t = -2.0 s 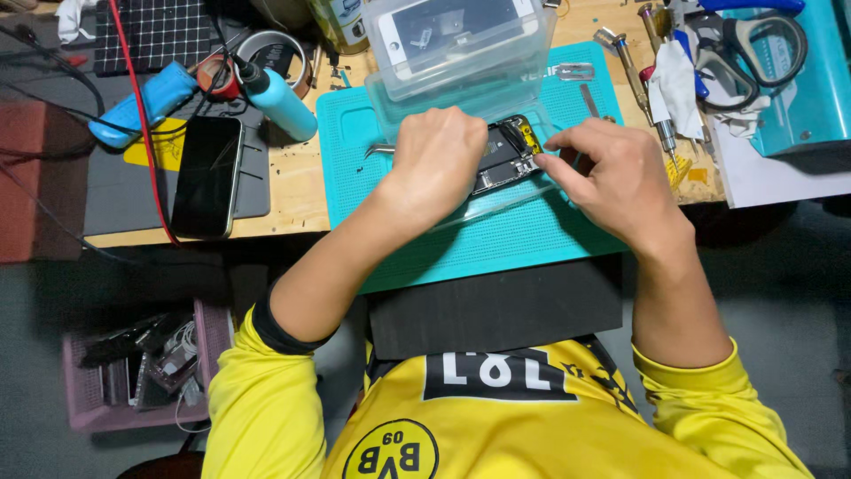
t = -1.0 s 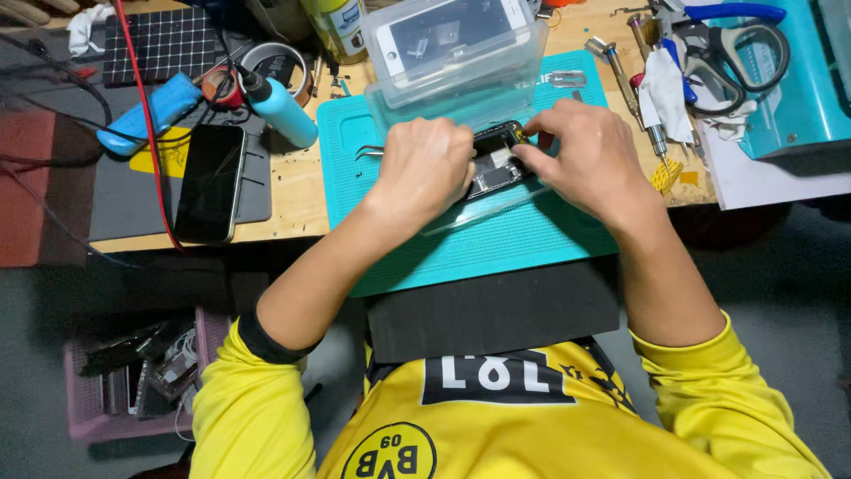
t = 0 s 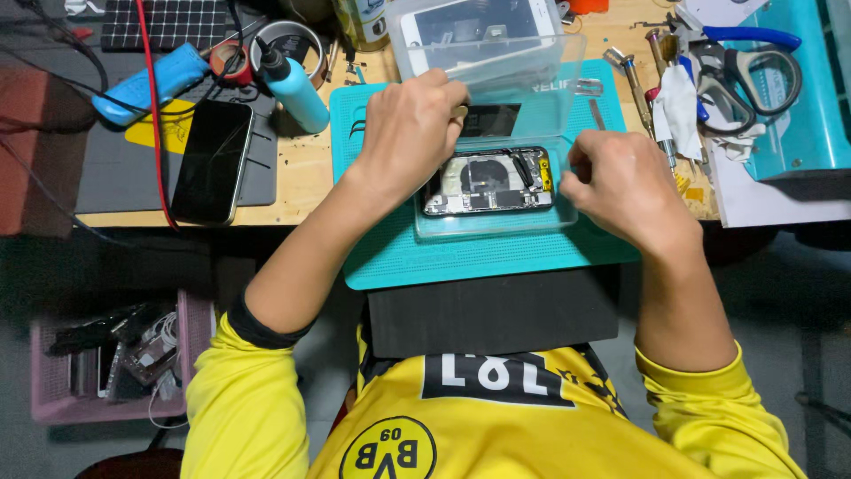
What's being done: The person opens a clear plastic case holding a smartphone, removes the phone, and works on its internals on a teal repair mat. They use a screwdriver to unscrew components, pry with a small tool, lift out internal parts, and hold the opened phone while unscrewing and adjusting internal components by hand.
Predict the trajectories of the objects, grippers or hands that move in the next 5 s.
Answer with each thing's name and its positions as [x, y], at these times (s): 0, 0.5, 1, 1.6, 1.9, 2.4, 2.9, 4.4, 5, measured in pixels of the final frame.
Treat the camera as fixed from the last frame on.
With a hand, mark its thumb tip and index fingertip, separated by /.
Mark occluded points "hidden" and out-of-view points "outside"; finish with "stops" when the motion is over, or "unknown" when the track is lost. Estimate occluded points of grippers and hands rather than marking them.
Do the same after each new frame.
black battery with logic board: [481, 121] [477, 119] [467, 117] stops
small black phone component: [524, 169] [519, 164] [525, 145] [525, 120] stops
bronze precision screwdriver: hidden hidden hidden hidden hidden [594, 167] [590, 170] [570, 119] [582, 106]
curved metal tweezers: [360, 126] [352, 128] [326, 135] hidden hidden hidden [372, 72] hidden hidden
left hand: [453, 114]/[452, 111] [453, 124]/[448, 109] [447, 118]/[438, 94] [427, 114]/[417, 92] [445, 109]/[434, 86] [453, 74]/[481, 44] [391, 112]/[389, 86] [428, 126]/[426, 117] [418, 74]/[424, 58]
right hand: [567, 172]/[578, 163] [521, 180]/[546, 172] [544, 150]/[555, 148] [540, 130]/[560, 120] [532, 133]/[550, 118] [641, 101]/[646, 94] [596, 155]/[623, 166] [571, 123]/[573, 130] [575, 112]/[589, 112]

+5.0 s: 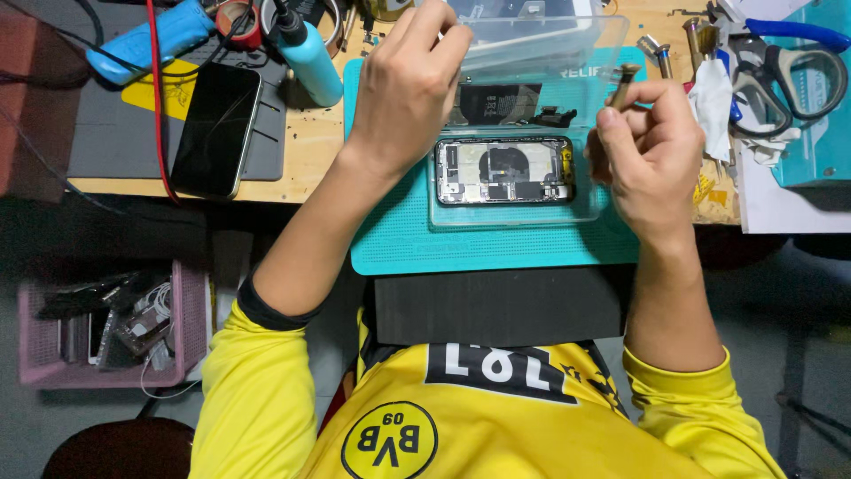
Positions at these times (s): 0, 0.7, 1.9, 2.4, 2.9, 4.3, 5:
bronze precision screwdriver: [616, 105] [655, 113] [538, 161] [523, 164] [512, 169] [500, 176] [496, 175]
left hand: [448, 59]/[458, 44] [514, 207]/[511, 183] [459, 199]/[462, 163] [457, 186]/[456, 157] [443, 179]/[444, 155] [470, 215]/[458, 174] [463, 196]/[464, 153]
right hand: [608, 111]/[623, 112] [654, 117]/[699, 85] [537, 169]/[552, 119] [526, 171]/[536, 126] [512, 176]/[514, 134] [495, 193]/[487, 151] [489, 197]/[486, 140]

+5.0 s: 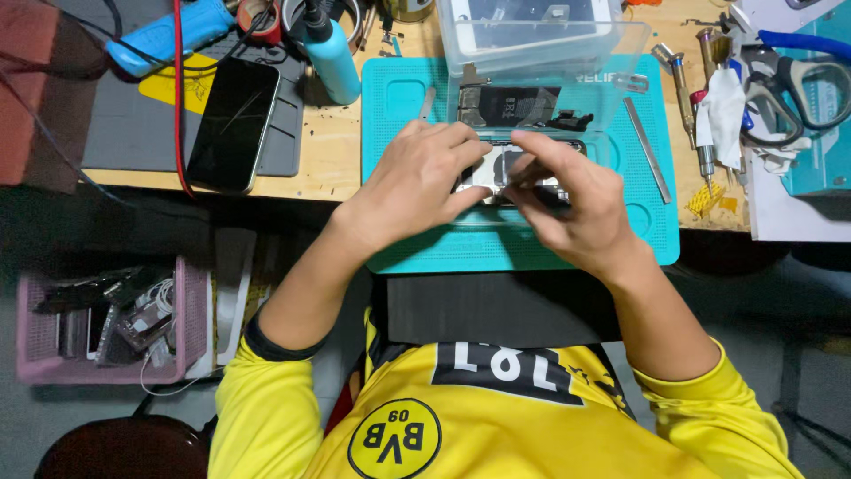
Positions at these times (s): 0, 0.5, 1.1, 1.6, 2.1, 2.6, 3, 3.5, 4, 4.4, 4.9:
bronze precision screwdriver: [519, 173] [518, 178] [550, 136] [497, 135] [518, 170] [500, 170] [481, 174] [483, 182] stops
left hand: [484, 194]/[486, 152] [481, 169]/[481, 147] [458, 143]/[456, 123] [456, 128]/[453, 104] [460, 135]/[457, 116] [474, 164]/[481, 148] [473, 177]/[486, 161] [476, 172]/[485, 154] [470, 169]/[483, 156] [468, 173]/[485, 157] [463, 173]/[482, 153]
right hand: [511, 195]/[513, 138] [511, 199]/[509, 141] [529, 157]/[529, 125] [495, 154]/[495, 143] [505, 186]/[518, 131] [496, 188]/[497, 136] [482, 189]/[482, 151] [484, 203]/[471, 157] [486, 204]/[468, 162] [480, 210]/[469, 162] [481, 212]/[465, 163]

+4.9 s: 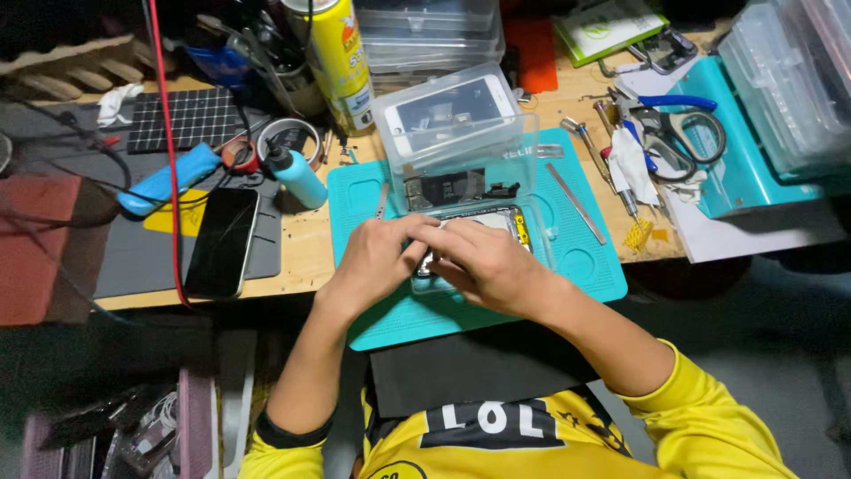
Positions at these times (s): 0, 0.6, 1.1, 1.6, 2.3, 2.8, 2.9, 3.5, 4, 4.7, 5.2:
bronze precision screwdriver: [435, 249] [438, 248] [446, 244] [575, 169] [580, 175] [574, 179] [574, 178] [467, 188] [442, 190] [471, 221] [450, 239]
left hand: [421, 241]/[434, 222] [431, 239]/[434, 228] [427, 261]/[424, 219] [430, 278]/[419, 225] [426, 275]/[420, 217] [440, 276]/[434, 220] [439, 274]/[432, 219] [415, 237]/[411, 216] [406, 229]/[410, 217] [418, 247]/[418, 221] [422, 258]/[420, 222]
right hand: [438, 272]/[410, 234] [438, 269]/[417, 220] [447, 266]/[429, 213] [558, 181]/[587, 126] [566, 186]/[582, 146] [559, 191]/[573, 152] [558, 188]/[571, 151] [463, 198]/[463, 187] [439, 200]/[441, 190] [468, 239]/[464, 194] [448, 255]/[436, 212]

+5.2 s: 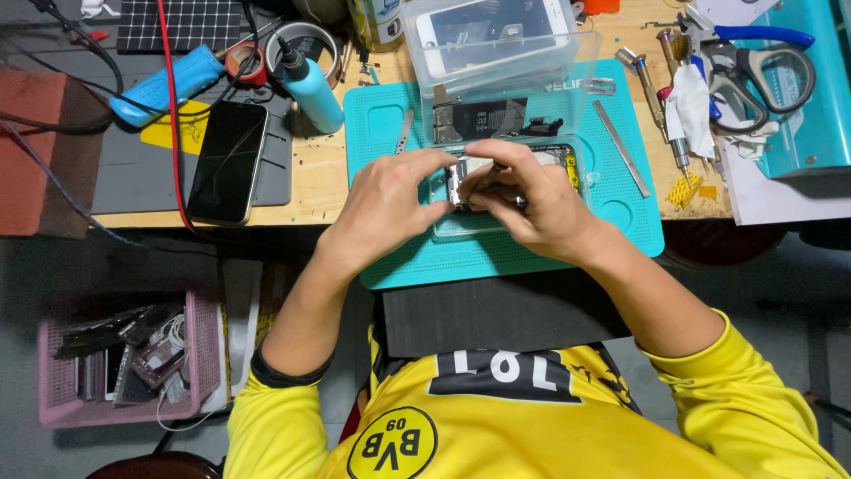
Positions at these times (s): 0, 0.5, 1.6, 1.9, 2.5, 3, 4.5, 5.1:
bronze precision screwdriver: [484, 180] [486, 181] [474, 197] [475, 194] [466, 196] [466, 192] [463, 192] [488, 144]
left hand: [450, 199]/[451, 159] [451, 212]/[452, 162] [452, 213]/[449, 166] [453, 215]/[446, 169] [451, 212]/[446, 167] [454, 214]/[445, 169] [453, 211]/[443, 167] [436, 174]/[437, 155]
right hand: [479, 198]/[473, 148] [481, 200]/[476, 149] [476, 212]/[451, 174] [473, 214]/[451, 171] [475, 211]/[445, 170] [472, 213]/[442, 167] [472, 214]/[448, 160] [483, 164]/[481, 142]

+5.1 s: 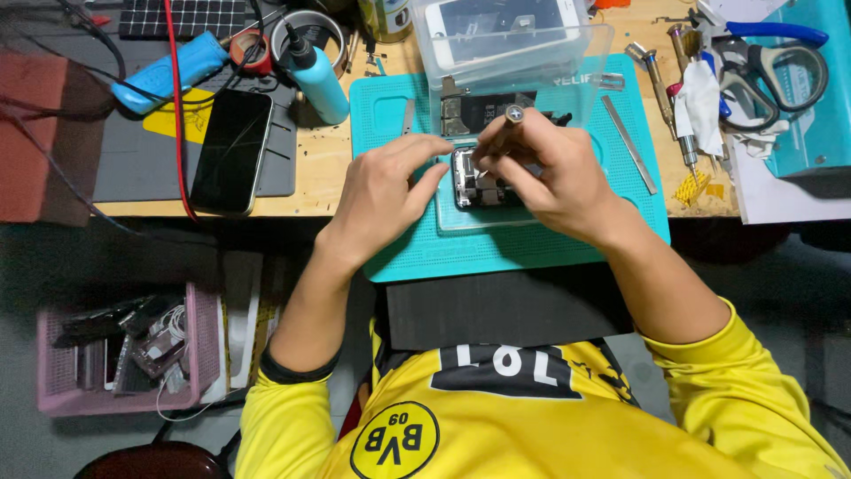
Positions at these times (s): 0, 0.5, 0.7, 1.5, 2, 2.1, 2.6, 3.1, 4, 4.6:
bronze precision screwdriver: [497, 140] [488, 150] [490, 156] [478, 128] [465, 134] [463, 137] [460, 141] [465, 128] [483, 113] [483, 138]
left hand: [444, 169]/[446, 150] [447, 184]/[448, 154] [454, 198]/[457, 153] [462, 206]/[452, 138] [461, 209]/[457, 149] [460, 208]/[456, 148] [461, 205]/[452, 149] [460, 207]/[451, 156] [459, 203]/[449, 132] [448, 191]/[450, 141]
right hand: [492, 160]/[490, 138] [488, 164]/[486, 145] [493, 168]/[493, 118] [479, 142]/[470, 88] [462, 144]/[450, 107] [467, 151]/[452, 110] [461, 153]/[441, 105] [460, 145]/[448, 91] [475, 142]/[478, 60] [479, 162]/[488, 143]

